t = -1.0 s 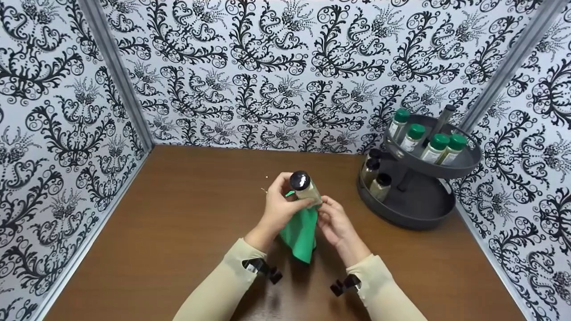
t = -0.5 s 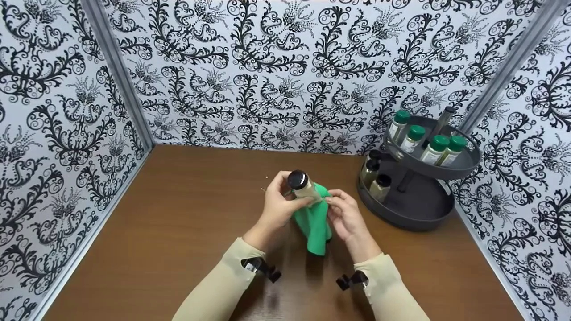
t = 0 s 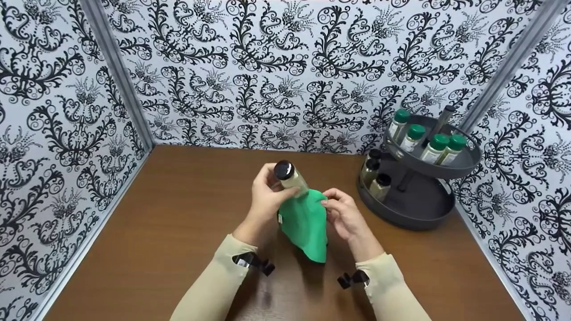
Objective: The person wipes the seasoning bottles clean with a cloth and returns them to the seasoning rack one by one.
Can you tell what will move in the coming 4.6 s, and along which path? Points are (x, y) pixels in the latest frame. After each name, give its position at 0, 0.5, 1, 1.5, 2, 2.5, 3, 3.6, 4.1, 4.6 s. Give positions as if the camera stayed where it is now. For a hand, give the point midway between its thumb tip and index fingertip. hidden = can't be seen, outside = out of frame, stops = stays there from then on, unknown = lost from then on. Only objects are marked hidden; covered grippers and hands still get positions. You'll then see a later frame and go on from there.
black-capped seasoning bottle: (290, 177) (294, 181) (303, 188) (307, 192) (311, 197) (335, 195) (368, 185) (384, 182) (388, 188) (395, 194)
green cloth: (306, 225) (315, 232) (324, 222) stops
left hand: (294, 182) (298, 185) (306, 192) (311, 196) (313, 201) (338, 199) (371, 189) (386, 185) (390, 192) (393, 199)
right hand: (324, 203) (336, 214) (361, 205) (402, 215) (398, 218) stops

